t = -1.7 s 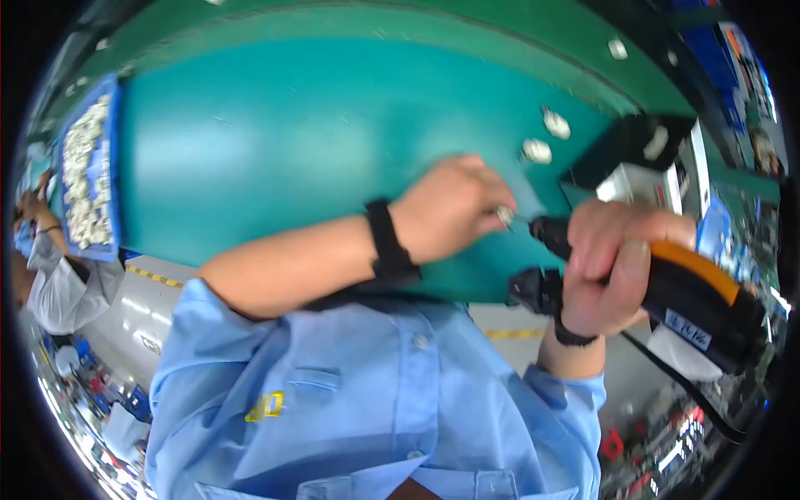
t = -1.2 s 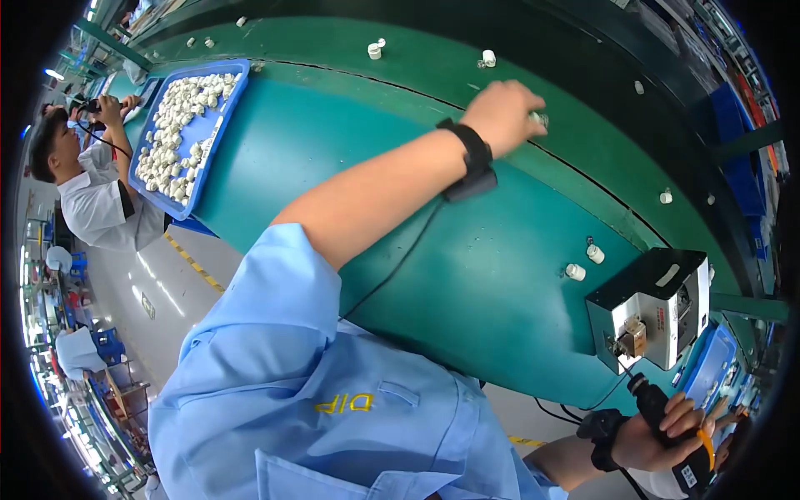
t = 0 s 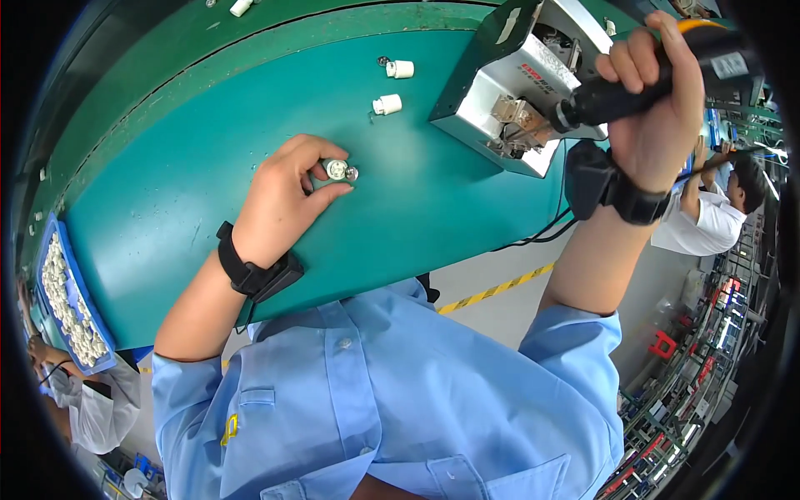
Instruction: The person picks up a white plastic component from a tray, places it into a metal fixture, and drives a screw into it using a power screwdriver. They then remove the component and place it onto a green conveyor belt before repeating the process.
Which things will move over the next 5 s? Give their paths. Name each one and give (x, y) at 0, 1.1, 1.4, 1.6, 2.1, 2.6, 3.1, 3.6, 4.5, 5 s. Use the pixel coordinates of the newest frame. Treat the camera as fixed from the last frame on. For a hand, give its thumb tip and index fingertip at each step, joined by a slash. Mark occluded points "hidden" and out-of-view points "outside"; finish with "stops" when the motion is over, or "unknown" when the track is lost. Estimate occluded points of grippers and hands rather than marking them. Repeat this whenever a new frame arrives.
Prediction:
black and orange power screwdriver: (656, 75) (646, 236) (669, 236) (679, 205) (665, 208) (677, 142) (654, 209) (646, 213) (667, 207) (673, 129)
white plastic lamp socket: (336, 169) (472, 155) (402, 156) (360, 161) (342, 167) (410, 150) (457, 154) (462, 172) (198, 11) hidden
white plastic lamp socket: (388, 105) (388, 105) (388, 105) (388, 105) (388, 105) (388, 105) (388, 105) (388, 105) (356, 124) (348, 147)
left hand: (343, 187)/(344, 164) (462, 165)/(476, 148) (399, 167)/(411, 149) (359, 177)/(373, 151) (343, 184)/(348, 156) (402, 158)/(412, 140) (446, 164)/(466, 147) (456, 179)/(469, 164) (352, 137)/(360, 119) (352, 159)/(360, 142)
right hand: (674, 46)/(658, 27) (637, 196)/(623, 155) (728, 240)/(716, 197) (732, 203)/(724, 161) (674, 245)/(638, 223) (723, 114)/(706, 87) (688, 181)/(657, 120) (640, 182)/(622, 131) (716, 210)/(703, 154) (695, 127)/(669, 95)

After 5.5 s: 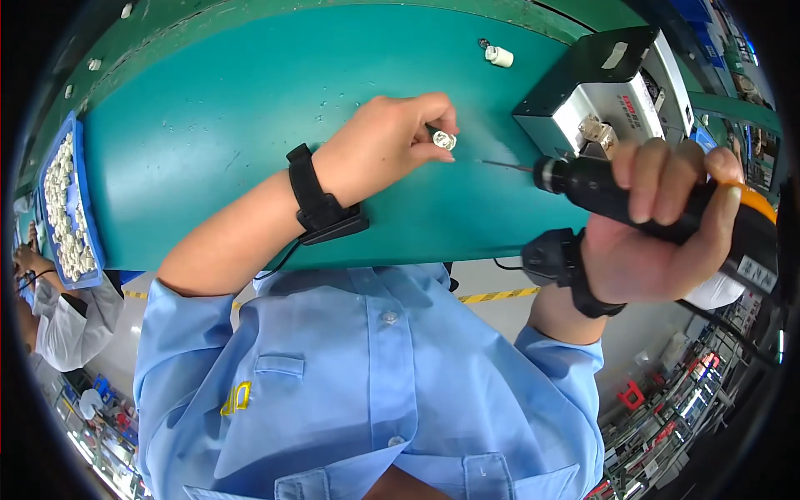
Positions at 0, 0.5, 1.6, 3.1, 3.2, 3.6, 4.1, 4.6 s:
black and orange power screwdriver: (669, 210) (648, 196) (702, 243) (604, 191) (602, 190) (606, 183) (696, 265) (698, 246)
white plastic lamp socket: (444, 140) (454, 138) (428, 152) (434, 156) (433, 156) (437, 153) hidden hidden
white plastic lamp socket: (499, 56) (499, 56) (499, 56) (499, 56) (499, 56) (499, 56) (499, 56) (454, 78)
left hand: (445, 155)/(445, 134) (455, 153)/(455, 130) (420, 162)/(435, 149) (427, 164)/(432, 157) (427, 164)/(432, 157) (427, 166)/(428, 159) outside (438, 87)/(451, 76)
right hand: (731, 210)/(715, 170) (673, 164)/(638, 114) (733, 248)/(726, 209) (628, 185)/(597, 137) (624, 185)/(594, 137) (595, 168)/(572, 118) (739, 296)/(744, 247) (722, 255)/(721, 217)

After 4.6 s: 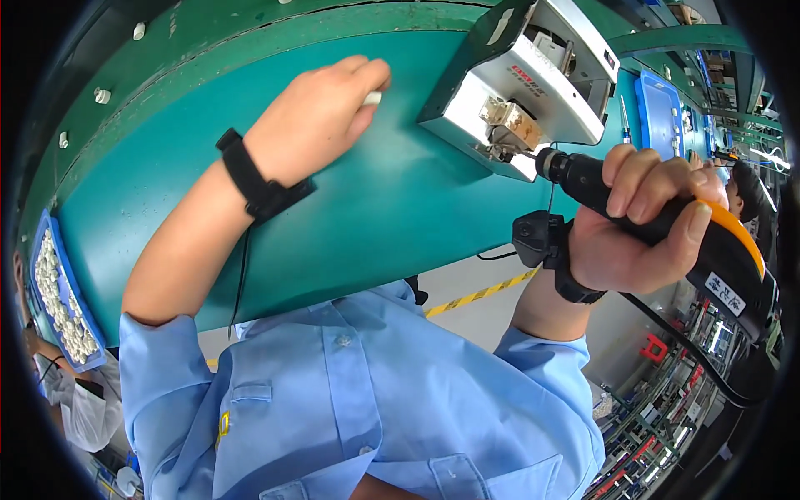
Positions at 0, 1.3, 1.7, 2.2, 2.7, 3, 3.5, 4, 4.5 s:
black and orange power screwdriver: (669, 219) (480, 181) (484, 147) (594, 221) (586, 257) (573, 248) (590, 257) (534, 243) (435, 210)
white plastic lamp socket: (371, 97) (374, 176) (375, 175) (377, 180) (346, 183) (329, 178) (319, 176) (326, 185) (337, 187)
left hand: (366, 108)/(376, 94) (379, 187)/(383, 168) (379, 186)/(382, 169) (383, 194)/(388, 168) (353, 198)/(362, 158) (336, 189)/(347, 149) (336, 191)/(337, 154) (344, 204)/(340, 180) (349, 201)/(348, 180)
right hand: (704, 224)/(693, 177) (493, 131)/(443, 109) (402, 110)/(401, 85) (665, 224)/(627, 128) (602, 273)/(586, 183) (579, 263)/(568, 166) (686, 364)/(663, 134) (664, 400)/(618, 89) (574, 407)/(397, 137)

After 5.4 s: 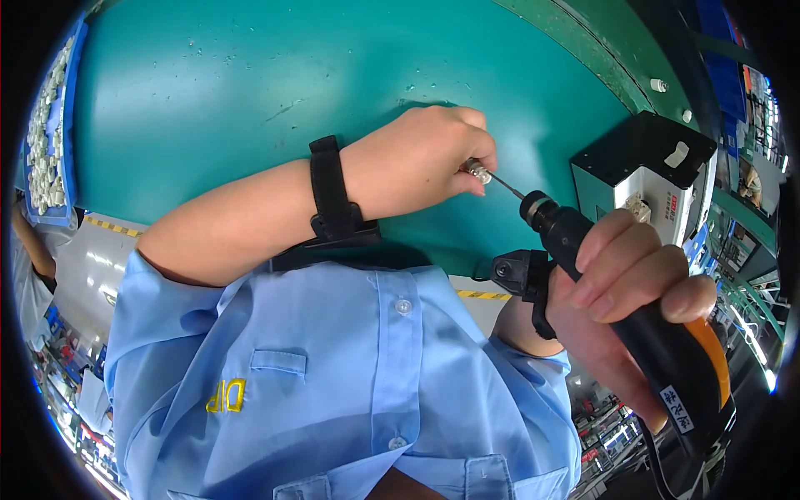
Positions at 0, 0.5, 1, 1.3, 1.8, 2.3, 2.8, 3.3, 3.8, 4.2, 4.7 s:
black and orange power screwdriver: (644, 312) (652, 325) (671, 385) (671, 424) (652, 410) (652, 380) (643, 389) (642, 362) (658, 359) (659, 314) (623, 260)
white plastic lamp socket: hidden hidden outside outside outside outside outside outside (516, 19) (498, 25) (473, 36)
left hand: (475, 189)/(479, 172) (474, 195)/(482, 173) (488, 220)/(502, 205) (530, 186)/(535, 176) (684, 122)/(698, 106) (557, 0)/outside (655, 89)/(677, 86) (653, 122)/(655, 125) (528, 31)/(560, 37) (511, 155)/(573, 127) (578, 320)/(606, 285)
right hand: (625, 446)/(672, 313) (644, 454)/(713, 328) (644, 472)/(712, 385) (643, 473)/(694, 406) (627, 447)/(660, 375) (636, 420)/(660, 332) (617, 433)/(632, 346) (616, 404)/(626, 334) (634, 394)/(648, 318) (563, 364)/(617, 385) (708, 358)/(717, 343)

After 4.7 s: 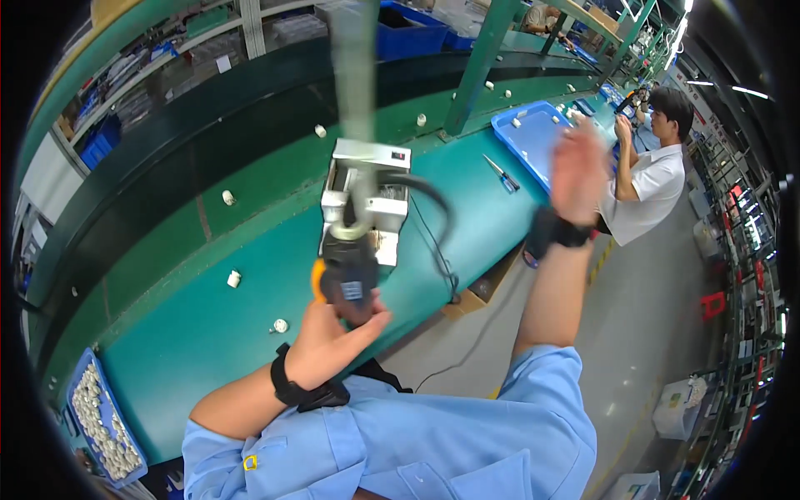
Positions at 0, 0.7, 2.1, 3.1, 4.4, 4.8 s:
black and orange power screwdriver: (348, 275) (255, 291) (371, 277) (333, 307) (295, 365) (295, 365)
white plastic lamp socket: (421, 120) (432, 118) (265, 240) hidden (204, 251) (204, 251)
white plastic lamp socket: (280, 326) (280, 326) (280, 326) (284, 324) (245, 352) (241, 343)
left hand: (385, 328)/(374, 292) (320, 315)/(300, 295) (252, 219)/(266, 219) (297, 332)/(288, 316) (259, 357)/(238, 336) (255, 349)/(242, 331)
right hand: (585, 143)/(571, 128) (435, 118)/(433, 110) (276, 243)/(268, 204) (315, 321)/(292, 282) (271, 340)/(256, 339) (265, 336)/(250, 331)

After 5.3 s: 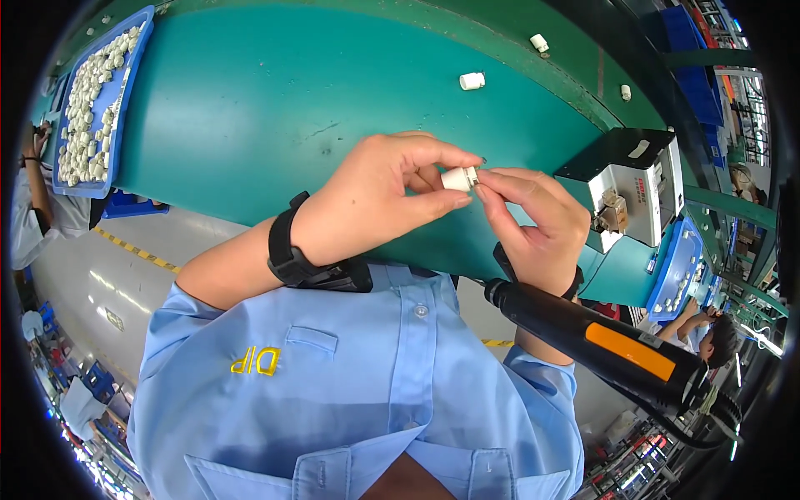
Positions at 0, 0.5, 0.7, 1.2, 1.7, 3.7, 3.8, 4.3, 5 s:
white plastic lamp socket: (459, 179) (457, 179) (457, 173) (465, 160) (472, 172) (501, 187) (499, 189) (489, 212) (479, 213)
left hand: (457, 200)/(474, 169) (448, 196)/(475, 164) (454, 190)/(473, 159) (462, 171)/(478, 143) (467, 180)/(488, 151) (474, 200)/(511, 162) (474, 200)/(510, 162) (471, 223)/(495, 193) (471, 229)/(480, 197)
right hand: (483, 192)/(486, 173) (478, 186)/(483, 177) (479, 183)/(485, 172) (481, 180)/(494, 162) (491, 191)/(494, 170) (500, 203)/(516, 186) (499, 205)/(516, 187) (493, 227)/(502, 208) (490, 229)/(495, 210)

